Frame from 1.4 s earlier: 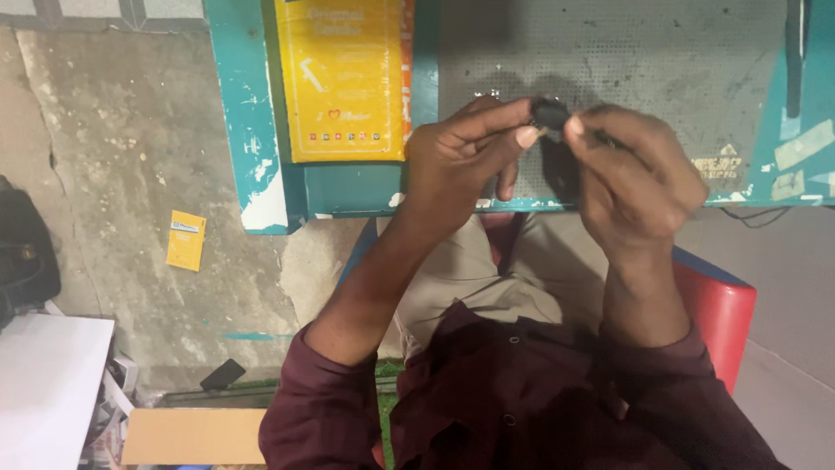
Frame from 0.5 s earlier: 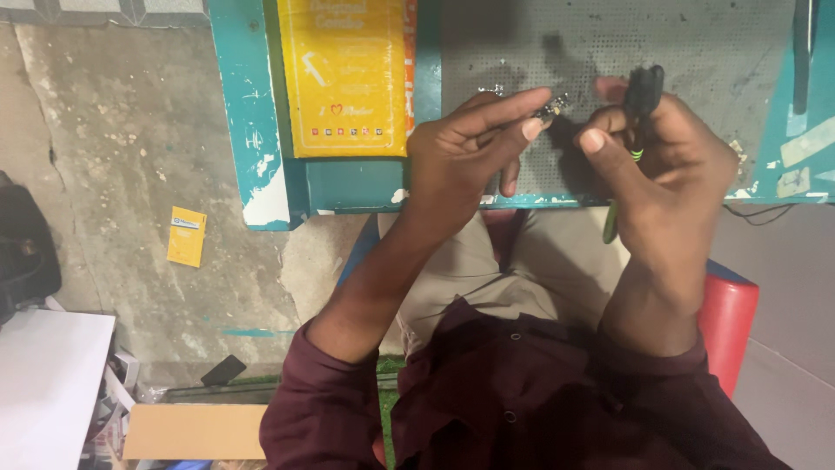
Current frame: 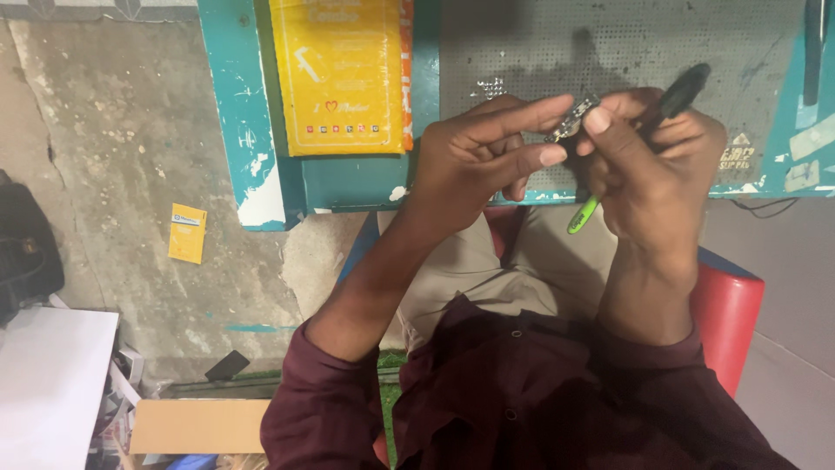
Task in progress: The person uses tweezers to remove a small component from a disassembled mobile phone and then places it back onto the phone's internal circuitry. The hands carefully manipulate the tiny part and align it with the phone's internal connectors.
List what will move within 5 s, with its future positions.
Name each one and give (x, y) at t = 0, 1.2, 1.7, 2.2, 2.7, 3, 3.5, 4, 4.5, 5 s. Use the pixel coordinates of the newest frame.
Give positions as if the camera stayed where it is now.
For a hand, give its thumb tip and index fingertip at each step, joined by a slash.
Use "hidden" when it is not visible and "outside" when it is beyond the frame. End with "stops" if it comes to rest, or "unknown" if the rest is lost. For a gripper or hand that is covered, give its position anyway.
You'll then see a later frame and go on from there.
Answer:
small black circuit board: (571, 120) (563, 101) (558, 114) (555, 110) (554, 102) (562, 102) (558, 174) (559, 154) (562, 148) (551, 155)
green and black toothbrush: (633, 144) hidden (695, 101) (688, 76) (695, 59) (659, 185) (641, 213) (659, 163) (654, 176) (632, 176)
left hand: (553, 157)/(562, 103) (526, 124)/(543, 114) (530, 125)/(545, 116) (523, 125)/(538, 117) (517, 118)/(533, 106) (525, 125)/(537, 111) (549, 215)/(575, 135) (557, 201)/(569, 127) (556, 182)/(571, 121) (552, 186)/(562, 129)
right hand: (601, 117)/(598, 123) (610, 134)/(635, 69) (583, 126)/(591, 128) (581, 114)/(580, 111) (626, 86)/(632, 61) (615, 132)/(654, 93) (583, 182)/(580, 167) (597, 175)/(629, 90) (574, 171)/(598, 152) (559, 187)/(583, 170)

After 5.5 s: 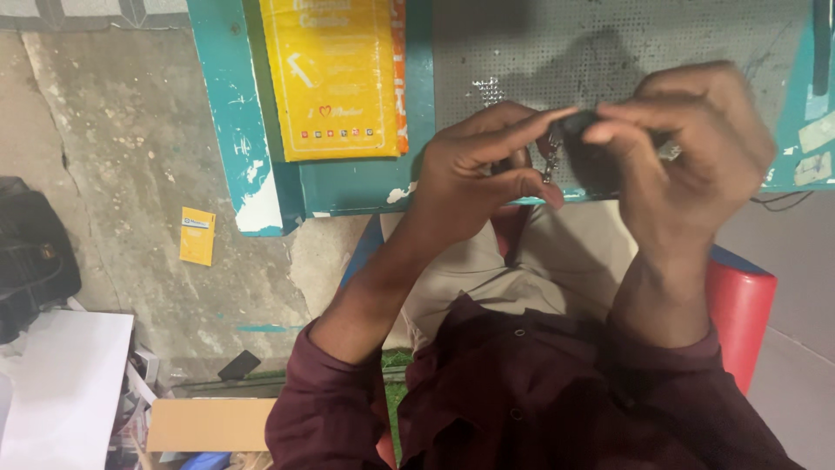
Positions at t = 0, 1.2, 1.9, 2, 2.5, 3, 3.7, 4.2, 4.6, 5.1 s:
small black circuit board: (551, 153) (554, 154) (560, 174) (555, 162) (547, 165) (562, 159) (552, 154) (553, 158) (553, 153) (543, 157)
green and black toothbrush: (639, 128) (634, 199) (638, 188) (655, 178) (639, 156) (678, 183) (634, 171) (627, 152) (623, 194) (610, 198)
left hand: (555, 188)/(560, 123) (564, 161)/(552, 141) (558, 205)/(572, 142) (556, 200)/(567, 131) (551, 200)/(562, 131) (557, 206)/(572, 136) (552, 199)/(563, 131) (559, 196)/(571, 126) (556, 195)/(566, 126) (543, 200)/(558, 121)
right hand: (588, 135)/(613, 124) (567, 176)/(574, 149) (576, 173)/(580, 165) (571, 213)/(595, 122) (582, 159)/(611, 148) (586, 161)/(585, 171) (593, 158)/(591, 158) (591, 151)/(595, 156) (577, 166)/(582, 169) (561, 181)/(570, 176)

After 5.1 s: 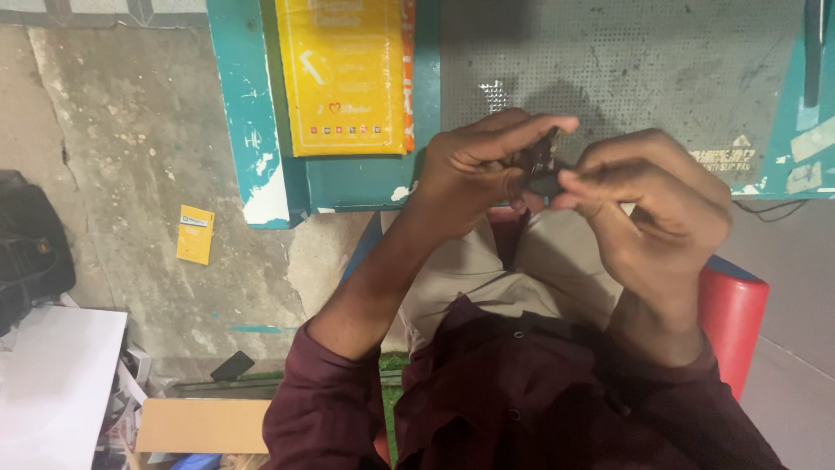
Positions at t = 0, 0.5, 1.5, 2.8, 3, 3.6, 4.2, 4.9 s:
small black circuit board: (547, 153) (545, 146) (569, 147) (574, 164) (573, 163) (573, 160) (556, 149) (565, 154)
green and black toothbrush: (613, 193) (609, 194) (616, 181) (688, 141) (689, 141) (673, 146) (645, 173) (643, 182)
left hand: (546, 196)/(563, 118) (547, 183)/(558, 127) (569, 184)/(583, 106) (570, 201)/(581, 125) (572, 199)/(583, 128) (568, 203)/(580, 125) (545, 178)/(559, 119) (558, 190)/(570, 134)
right hand: (564, 176)/(574, 172) (562, 179)/(580, 182) (582, 166)/(597, 158) (601, 143)/(600, 143) (599, 145)/(596, 140) (615, 144)/(614, 133) (584, 165)/(603, 153) (580, 165)/(598, 156)

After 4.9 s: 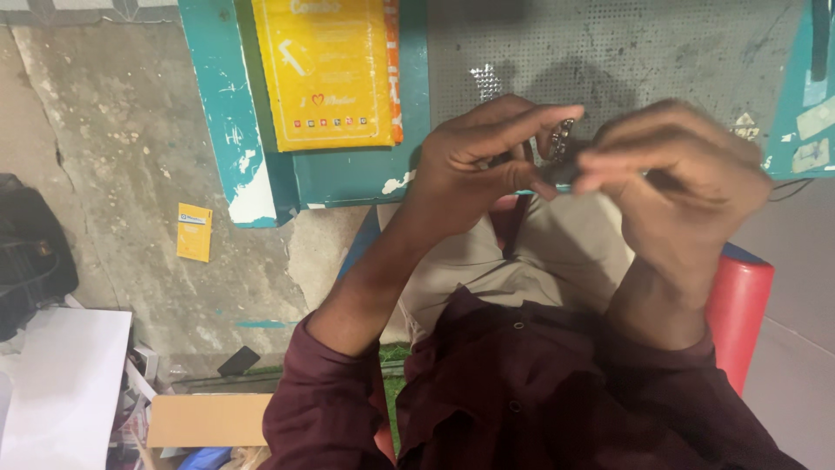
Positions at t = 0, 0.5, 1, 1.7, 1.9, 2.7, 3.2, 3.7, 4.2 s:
small black circuit board: (558, 144) (562, 157) (565, 153) (553, 157) (551, 147) (556, 133) (554, 142) (580, 126) (583, 133)
green and black toothbrush: (639, 172) (653, 149) (662, 164) (651, 151) (655, 144) (800, 29) stops
left hand: (552, 182)/(562, 122) (557, 189)/(574, 130) (560, 190)/(574, 124) (552, 181)/(572, 122) (549, 181)/(569, 113) (555, 175)/(567, 95) (569, 163)/(559, 116) (563, 151)/(568, 124) (547, 144)/(561, 122)
right hand: (575, 155)/(593, 144) (598, 125)/(612, 123) (583, 153)/(608, 137) (578, 144)/(595, 131) (581, 147)/(595, 134) (746, 51)/(754, 17) (573, 152)/(581, 135) (586, 135)/(600, 118) (593, 131)/(606, 122)

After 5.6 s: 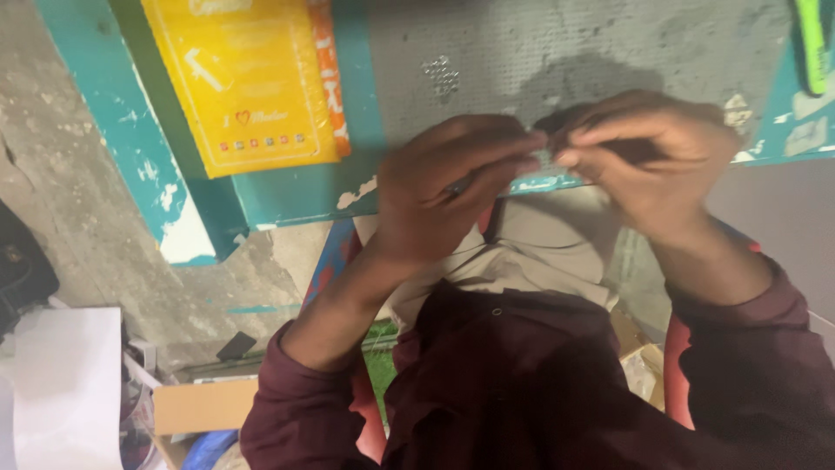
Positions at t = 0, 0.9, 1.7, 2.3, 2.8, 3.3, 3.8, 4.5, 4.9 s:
small black circuit board: (551, 146) (490, 129) (496, 146) (524, 173) (619, 222) (633, 229) (637, 235) (644, 234) (637, 241)
metal tweezers: (797, 46) hidden (698, 234) (702, 231) (785, 276) (788, 250) (788, 241) (811, 277) (785, 330)
left hand: (515, 170)/(526, 149) (491, 154)/(499, 85) (489, 162)/(495, 110) (515, 184)/(482, 172) (592, 228)/(559, 216) (600, 228)/(576, 223) (600, 230)/(578, 231) (603, 237)/(586, 232) (605, 242)/(566, 238)
right hand: (564, 147)/(583, 133) (810, 52)/(822, 41) (704, 233)/(697, 214) (757, 235)/(742, 197) (781, 268)/(792, 249) (770, 233)/(785, 207) (764, 218)/(753, 189) (795, 282)/outside (728, 300)/(787, 279)

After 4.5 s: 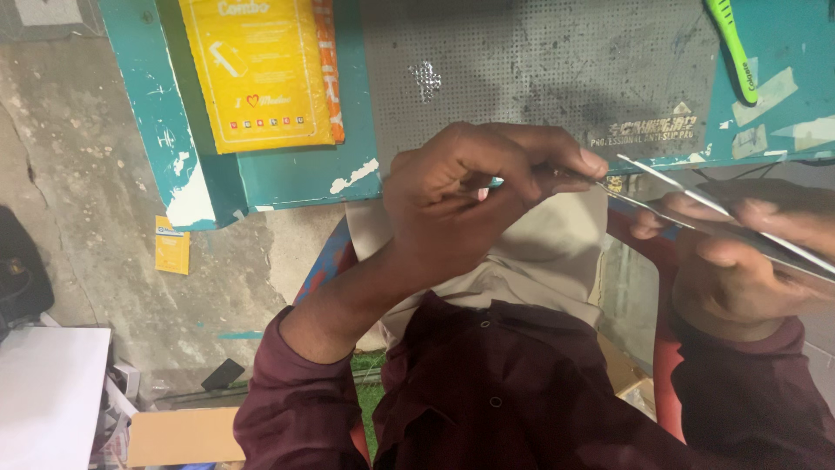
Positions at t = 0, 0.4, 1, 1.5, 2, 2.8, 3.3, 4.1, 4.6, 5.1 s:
small black circuit board: (574, 175) (569, 181) (573, 185) (571, 193) (569, 205) (564, 213) (559, 182) (542, 168) (535, 158) (471, 55)
metal tweezers: (724, 227) (699, 254) (696, 279) (720, 273) (736, 258) (711, 244) (721, 189) (686, 154) (704, 151) (557, 225)
left hand: (545, 184)/(529, 177) (547, 188)/(513, 182) (549, 197)/(511, 191) (534, 197)/(510, 195) (524, 199)/(510, 220) (522, 198)/(509, 225) (538, 194)/(510, 195) (544, 185)/(498, 185) (529, 174)/(481, 169) (476, 76)/(446, 85)
right hand: (726, 251)/(757, 222) (672, 268)/(710, 235) (637, 290)/(675, 274) (710, 270)/(714, 213) (719, 282)/(759, 247) (705, 264)/(735, 227) (723, 206)/(714, 165) (703, 158)/(678, 146) (715, 156)/(691, 140) (549, 197)/(541, 189)

